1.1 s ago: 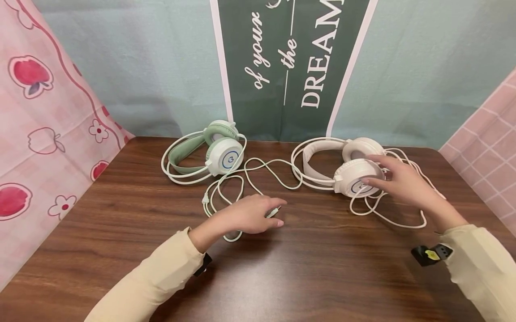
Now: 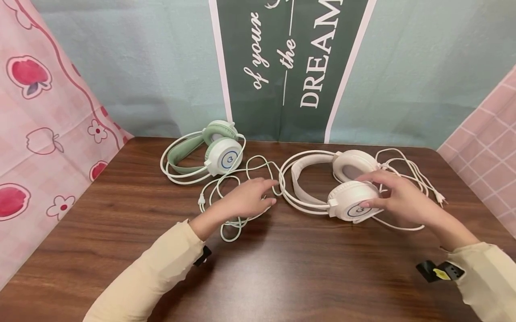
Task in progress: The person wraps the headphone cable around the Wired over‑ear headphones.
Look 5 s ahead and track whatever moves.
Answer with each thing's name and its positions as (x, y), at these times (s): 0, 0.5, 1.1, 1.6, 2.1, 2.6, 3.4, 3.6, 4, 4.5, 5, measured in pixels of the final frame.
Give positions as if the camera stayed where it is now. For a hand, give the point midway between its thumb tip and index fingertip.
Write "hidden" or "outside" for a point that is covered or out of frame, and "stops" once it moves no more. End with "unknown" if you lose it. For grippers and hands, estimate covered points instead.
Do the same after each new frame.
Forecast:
white over-ear headphones: (331, 184) (322, 192) (321, 192) (320, 194) (305, 205) (305, 206) (301, 210) (301, 211) (300, 212) (304, 206) (302, 204)
left hand: (283, 193) (283, 179) (272, 180) (278, 178) (270, 187) (270, 190) (262, 198) (263, 199) (258, 203) (257, 200) (254, 204)
right hand: (366, 195) (357, 204) (358, 206) (362, 208) (348, 220) (348, 224) (347, 225) (347, 225) (346, 226) (351, 219) (352, 217)

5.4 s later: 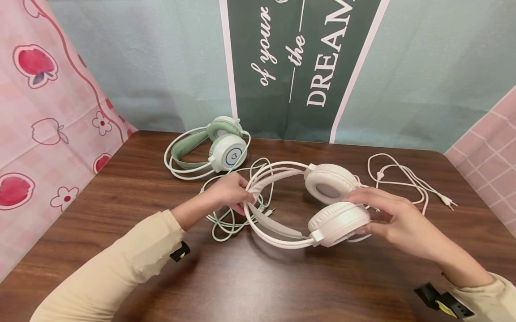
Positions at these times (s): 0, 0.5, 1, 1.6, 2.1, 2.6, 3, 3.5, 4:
white over-ear headphones: (308, 204) (309, 198) (305, 191) (291, 184) (276, 175) (261, 170) (248, 166) (241, 164) (240, 160)
white headphone cable: (403, 183) (403, 183) (403, 183) (403, 183) (403, 183) (380, 201) (381, 196) stops
left hand: (258, 203) (258, 197) (255, 189) (240, 181) (225, 176) (211, 175) (201, 174) (191, 174) (190, 173)
right hand: (361, 218) (364, 213) (365, 204) (401, 187) (367, 222) (382, 231) (406, 214) (421, 211) (413, 215)

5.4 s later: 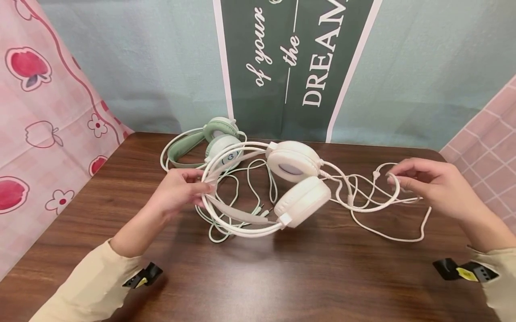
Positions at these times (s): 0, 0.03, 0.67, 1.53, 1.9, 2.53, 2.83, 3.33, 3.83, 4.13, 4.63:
white over-ear headphones: (268, 188) (270, 190) (304, 223) (307, 216) (285, 191) (277, 193) (273, 188) (269, 185) (265, 185) stops
white headphone cable: (379, 201) (379, 201) (380, 200) (386, 205) (369, 202) (364, 197) (363, 195) stops
left hand: (217, 184) (218, 185) (247, 201) (246, 200) (227, 188) (220, 191) (218, 189) (216, 188) stops
right hand: (400, 180) (399, 179) (362, 174) (360, 186) (373, 192) (380, 191) (380, 193) (380, 193) (384, 195) (386, 195) (392, 198)

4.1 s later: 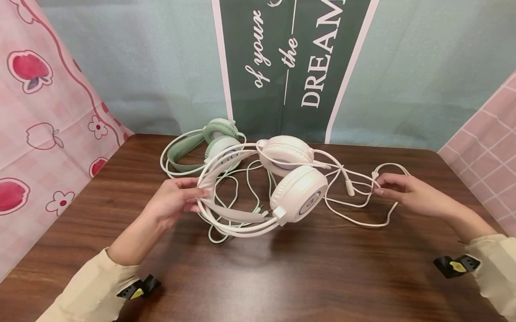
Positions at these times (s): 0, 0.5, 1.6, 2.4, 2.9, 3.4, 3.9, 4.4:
white over-ear headphones: (264, 185) (262, 185) (252, 166) (253, 153) (251, 143) (253, 135) (259, 145) (271, 158)
white headphone cable: (361, 192) (364, 192) (364, 188) (364, 182) (359, 186) (347, 204) (346, 207) (348, 200)
left hand: (212, 189) (211, 189) (204, 187) (209, 181) (210, 176) (219, 166) (222, 166) (227, 169)
right hand: (384, 194) (390, 197) (396, 206) (396, 190) (382, 198) (362, 222) (364, 227) (380, 205)

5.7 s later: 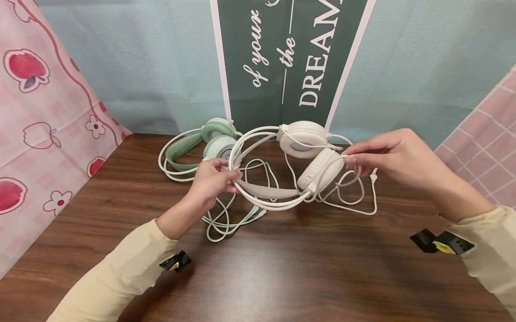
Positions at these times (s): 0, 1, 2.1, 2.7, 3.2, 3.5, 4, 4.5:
white over-ear headphones: (286, 165) (292, 176) (288, 174) (282, 183) (290, 203) (298, 213) (318, 227) (324, 227)
white headphone cable: (347, 183) (354, 189) (365, 196) (373, 196) (383, 186) (380, 186) (364, 177) (355, 180)
left hand: (242, 169) (246, 178) (237, 174) (231, 180) (237, 193) (245, 201) (263, 211) (265, 210)
right hand: (353, 158) (355, 162) (368, 168) (381, 167) (381, 151) (370, 148) (352, 152) (350, 164)

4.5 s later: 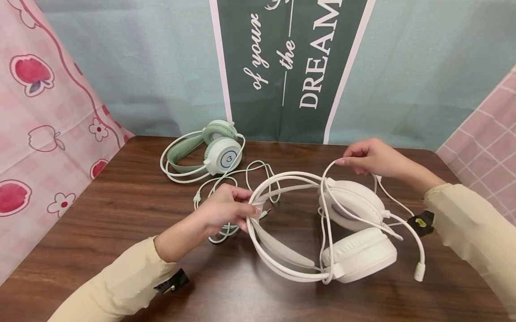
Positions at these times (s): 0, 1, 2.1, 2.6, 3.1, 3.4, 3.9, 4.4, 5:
white over-ear headphones: (323, 228) (283, 181) (264, 165) (254, 157) (248, 152) (247, 151) (254, 145) (261, 148) (273, 160)
white headphone cable: (355, 181) (367, 204) (361, 207) (368, 201) (371, 197) (369, 199) (353, 212) (346, 222) (352, 208)
left hand: (265, 211) (229, 188) (215, 182) (207, 177) (204, 176) (205, 176) (215, 171) (223, 167) (231, 172)
right hand: (350, 166) (373, 183) (365, 205) (374, 201) (377, 195) (372, 197) (352, 210) (350, 226) (357, 207)

